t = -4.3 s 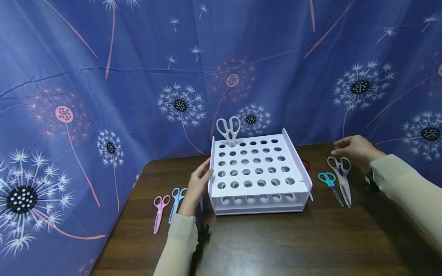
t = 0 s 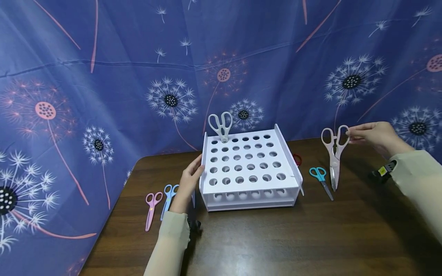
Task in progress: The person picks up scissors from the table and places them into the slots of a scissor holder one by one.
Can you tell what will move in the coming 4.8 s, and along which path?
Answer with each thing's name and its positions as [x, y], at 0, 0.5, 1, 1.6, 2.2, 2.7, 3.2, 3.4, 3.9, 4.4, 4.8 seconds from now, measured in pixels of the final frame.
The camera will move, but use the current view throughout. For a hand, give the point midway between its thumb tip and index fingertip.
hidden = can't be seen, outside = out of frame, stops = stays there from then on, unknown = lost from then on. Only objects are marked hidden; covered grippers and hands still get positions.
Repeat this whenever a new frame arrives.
large pale pink scissors: [335, 156] [330, 147] [324, 138] [321, 126] [305, 117] [298, 113] [285, 113] [279, 115] [274, 116] [273, 123] [272, 126]
right hand: [353, 131] [354, 121] [350, 112] [352, 98] [335, 90] [325, 84] [311, 86] [306, 88] [298, 91] [295, 98] [291, 102]

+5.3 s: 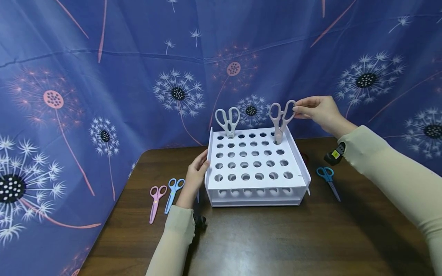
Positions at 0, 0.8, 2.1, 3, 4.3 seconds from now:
right hand: [299, 107] [296, 112] [296, 111] [313, 118] [328, 141]

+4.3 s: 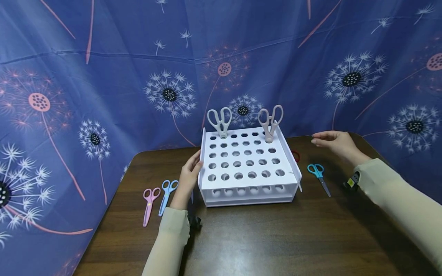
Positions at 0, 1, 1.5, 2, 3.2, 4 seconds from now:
right hand: [318, 138] [323, 151] [325, 155] [326, 158] [325, 170] [329, 168]

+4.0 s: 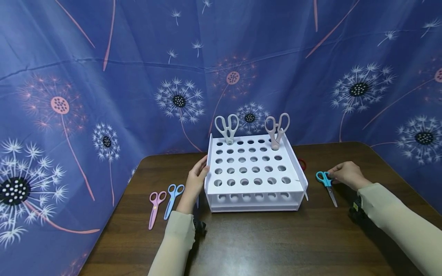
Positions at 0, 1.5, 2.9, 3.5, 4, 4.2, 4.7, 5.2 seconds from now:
small teal scissors: [327, 185] [330, 165] [328, 150] [321, 144] [312, 141] [309, 139] [304, 135] [292, 133]
right hand: [336, 176] [345, 153] [347, 137] [341, 133] [332, 130] [328, 127] [320, 122] [308, 120]

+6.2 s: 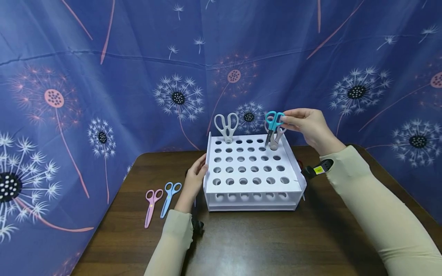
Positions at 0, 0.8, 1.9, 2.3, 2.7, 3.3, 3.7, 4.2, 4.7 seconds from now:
small teal scissors: [271, 129] [246, 128] [241, 139] [241, 143] [241, 145] stops
right hand: [287, 115] [258, 116] [251, 129] [251, 135] [251, 139] [250, 142] [249, 145] [249, 145] [254, 140]

